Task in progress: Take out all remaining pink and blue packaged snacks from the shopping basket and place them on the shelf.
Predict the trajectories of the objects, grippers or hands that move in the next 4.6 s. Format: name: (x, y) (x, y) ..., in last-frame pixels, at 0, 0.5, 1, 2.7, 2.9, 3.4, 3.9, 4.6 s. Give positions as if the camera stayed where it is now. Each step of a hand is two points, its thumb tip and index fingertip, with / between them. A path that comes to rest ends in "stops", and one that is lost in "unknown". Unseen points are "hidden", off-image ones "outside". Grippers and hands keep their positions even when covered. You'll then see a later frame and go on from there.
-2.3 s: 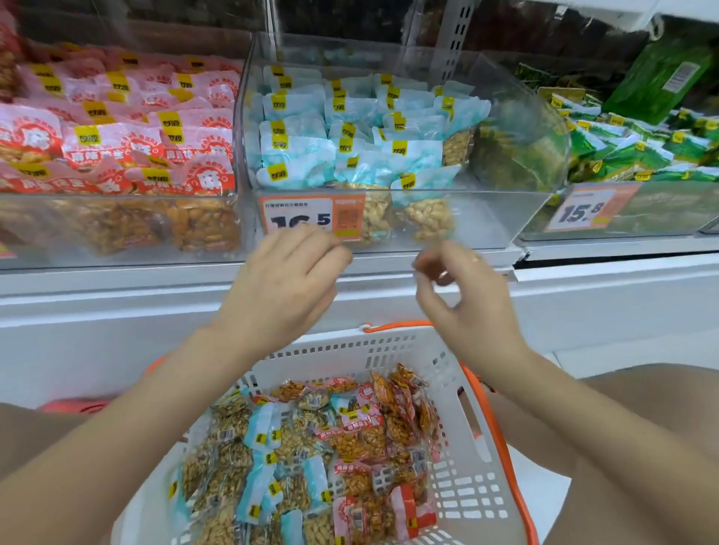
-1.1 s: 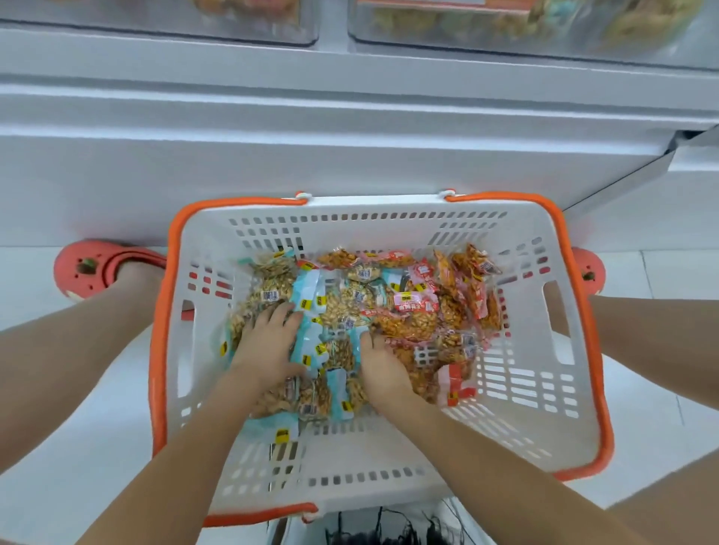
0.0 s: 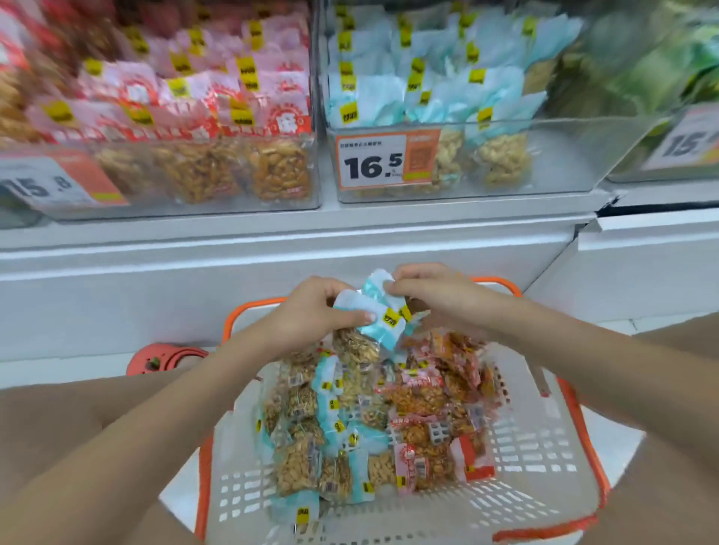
blue peanut packet: (357, 330) (359, 286) (382, 263) hidden hidden hidden hidden hidden
blue peanut packet: (390, 306) (395, 271) (426, 255) (548, 85) (550, 87) (552, 101) stops
left hand: (377, 318)/(372, 317) (389, 229)/(403, 246) (373, 189)/(433, 238) (447, 212)/(413, 172) (451, 212)/(416, 173) (442, 215)/(418, 180) (442, 214)/(419, 177) (343, 414)/(355, 391)
right hand: (379, 289)/(385, 296) (420, 225)/(395, 173) (425, 231)/(425, 231) (541, 106)/(538, 44) (558, 107)/(566, 32) (502, 58)/(476, 60) (498, 73)/(495, 66) (439, 416)/(425, 392)

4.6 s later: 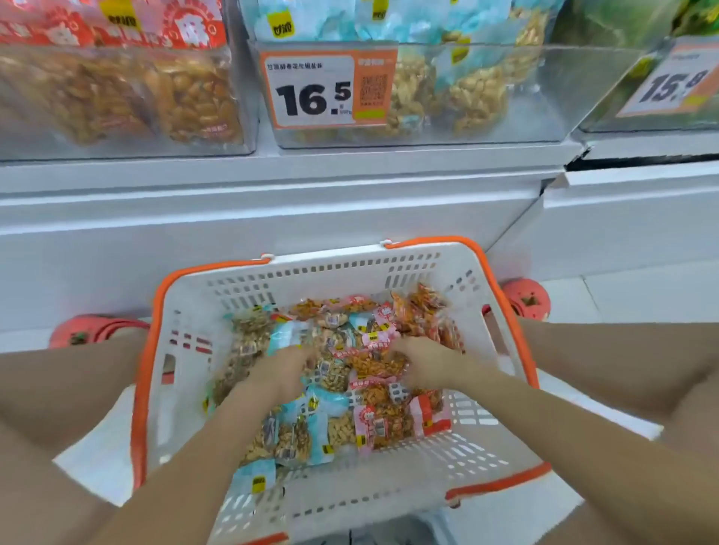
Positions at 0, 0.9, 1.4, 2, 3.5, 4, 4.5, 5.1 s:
blue peanut packet: hidden hidden (242, 354) (270, 292) (514, 58) (562, 11) (543, 55) (542, 75)
blue peanut packet: hidden hidden (269, 343) (295, 255) (457, 28) hidden hidden hidden
left hand: (300, 384)/(312, 359) (277, 378)/(270, 350) (231, 339)/(227, 359) (274, 259)/(272, 250) (436, 101)/(375, 59) (382, 107)/(351, 69) (379, 103)/(350, 66) (344, 238)/(341, 220)
right hand: (398, 380)/(386, 357) (319, 384)/(307, 351) (275, 327)/(270, 323) (284, 224)/(292, 247) (517, 51)/outside (560, 30)/outside (539, 53)/outside (438, 235)/(432, 215)

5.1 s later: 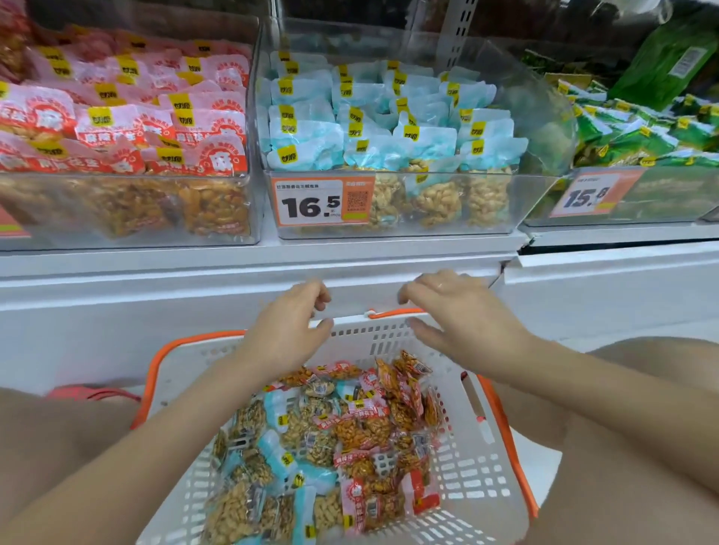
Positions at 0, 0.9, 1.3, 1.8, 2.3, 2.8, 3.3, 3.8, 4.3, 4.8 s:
pink spicy peanut packet: (366, 423) (316, 428) (298, 436) (286, 408) (307, 348) (319, 335) hidden hidden hidden hidden
pink spicy peanut packet: hidden hidden (366, 433) (351, 426) (377, 391) (344, 361) (333, 355) (328, 350) (323, 342) (296, 267)
left hand: (332, 312)/(330, 296) (333, 442)/(319, 425) (314, 442)/(286, 432) (304, 418)/(278, 403) (329, 354)/(330, 346) (373, 370)/(358, 330) (362, 359)/(320, 308) (363, 385)/(322, 315) (350, 374)/(318, 309) (286, 289)/(216, 269)
right hand: (412, 312)/(407, 294) (327, 418)/(335, 422) (381, 428)/(355, 393) (345, 412)/(347, 408) (357, 361)/(354, 361) (319, 318)/(313, 309) (320, 351)/(297, 310) (318, 347)/(316, 319) (313, 325)/(304, 282) (277, 294)/(263, 216)

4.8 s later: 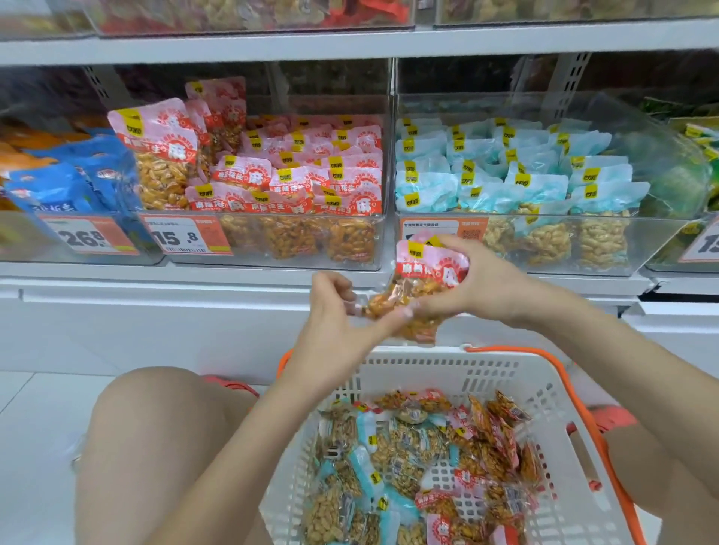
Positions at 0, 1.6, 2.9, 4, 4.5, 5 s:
pink spicy peanut packet: (422, 288) (265, 92) (264, 95) (272, 107) stops
left hand: (415, 304)/(359, 285) (302, 227)/(266, 244) (311, 231)/(278, 239) (309, 231)/(278, 238) (343, 304)/(335, 308) (351, 481)/(361, 465)
right hand: (406, 308)/(397, 247) (253, 100)/(264, 65) (244, 120)/(268, 80) (267, 132)/(277, 69) (294, 142)/(290, 96) (459, 458)/(439, 421)

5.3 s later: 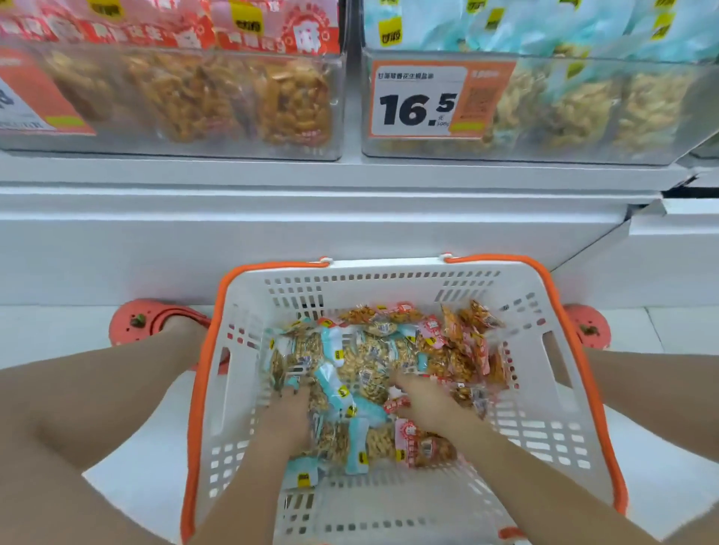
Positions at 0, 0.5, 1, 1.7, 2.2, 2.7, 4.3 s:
pink spicy peanut packet: (400, 405) (401, 387) (337, 391) (362, 298) hidden hidden hidden
pink spicy peanut packet: (424, 445) (424, 445) (416, 440) (403, 305) (437, 195) (428, 181) hidden
left hand: (305, 435)/(305, 380) (346, 393)/(332, 378) (351, 381)/(328, 381) (366, 278)/(384, 292) (458, 246)/(426, 193) (435, 270)/(392, 175) unknown
right hand: (397, 410)/(387, 375) (410, 372)/(413, 382) (416, 428)/(407, 418) (403, 296)/(412, 300) (438, 190)/(436, 186) (405, 245)/(381, 156) unknown

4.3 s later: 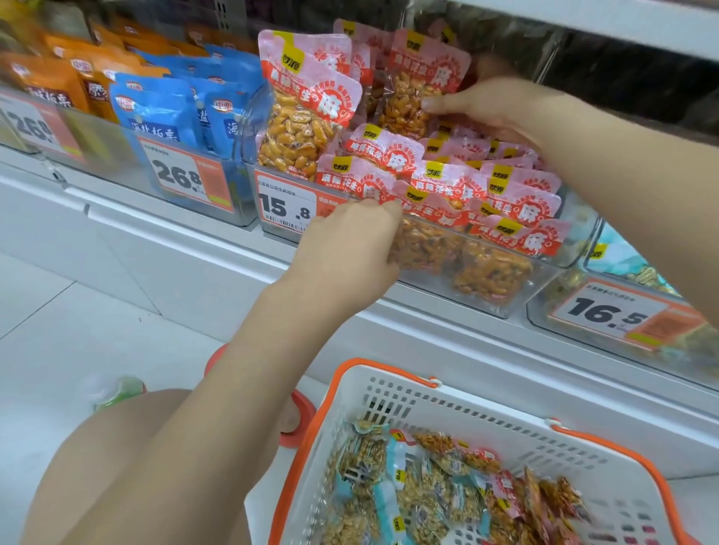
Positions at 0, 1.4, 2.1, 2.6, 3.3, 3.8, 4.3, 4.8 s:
pink spicy peanut packet: outside outside outside outside (452, 453) (487, 369) (551, 367) (585, 394)
pink spicy peanut packet: hidden hidden outside outside (544, 477) (614, 415) (618, 404) (636, 420)

